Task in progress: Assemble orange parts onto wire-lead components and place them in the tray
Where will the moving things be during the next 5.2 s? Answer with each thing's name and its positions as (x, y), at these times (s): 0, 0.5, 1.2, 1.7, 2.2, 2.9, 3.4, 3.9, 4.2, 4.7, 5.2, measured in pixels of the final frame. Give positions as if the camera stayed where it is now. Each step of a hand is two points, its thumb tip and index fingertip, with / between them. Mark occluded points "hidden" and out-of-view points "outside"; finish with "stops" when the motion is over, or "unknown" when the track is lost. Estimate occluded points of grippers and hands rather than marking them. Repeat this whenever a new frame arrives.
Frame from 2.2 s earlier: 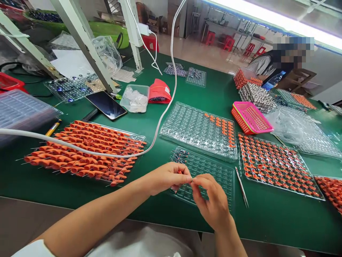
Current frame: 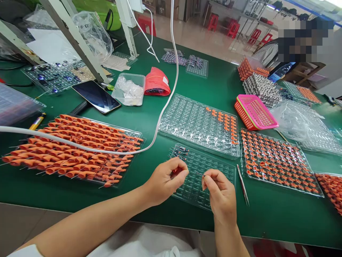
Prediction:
orange plastic shell: (177, 171) (186, 168) (188, 171) (188, 174) (188, 173) (188, 172) (188, 172) (188, 172) (190, 174) stops
small wire-lead component: (204, 176) (203, 176) (198, 174) (198, 172) (200, 172) (199, 173) (196, 173) stops
left hand: (187, 171)/(185, 177) (187, 172)/(193, 169) (187, 172)/(196, 167) (187, 173)/(197, 168) (187, 174)/(198, 168) (188, 173)/(197, 166) (189, 174)/(197, 167) (189, 174)/(192, 172) (188, 176)/(193, 175) (190, 176)/(195, 172) (191, 178)/(193, 174)
right hand: (206, 177)/(203, 179) (205, 178)/(205, 176) (201, 178)/(199, 176) (202, 177)/(199, 176) (203, 178)/(201, 175) (202, 178)/(200, 175) (200, 180)/(197, 175) (199, 178)/(196, 174) (198, 179)/(195, 176) (195, 179)/(193, 175) (197, 178)/(195, 178)

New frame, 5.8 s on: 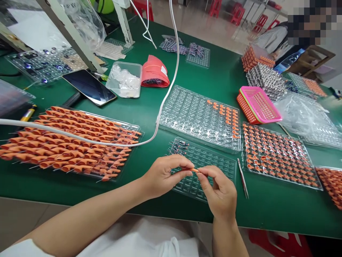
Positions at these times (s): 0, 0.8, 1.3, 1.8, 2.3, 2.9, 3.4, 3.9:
orange plastic shell: (195, 171) (194, 171) (195, 167) (192, 169) (191, 171) (196, 170) (192, 169) (77, 160)
small wire-lead component: (197, 171) (196, 171) (194, 167) (191, 169) (190, 171) (194, 169) (191, 169) (77, 160)
left hand: (191, 172)/(195, 169) (190, 172)/(195, 170) (195, 178)/(195, 163) (187, 169)/(189, 171) (185, 170)/(185, 174) (180, 163)/(180, 169) (193, 174)/(195, 171) (78, 167)/(81, 159)
right hand: (201, 176)/(198, 173) (200, 176)/(197, 173) (203, 172)/(200, 171) (199, 172)/(197, 174) (199, 172)/(197, 176) (203, 172)/(201, 174) (199, 176)/(198, 176) (195, 187)/(194, 176)

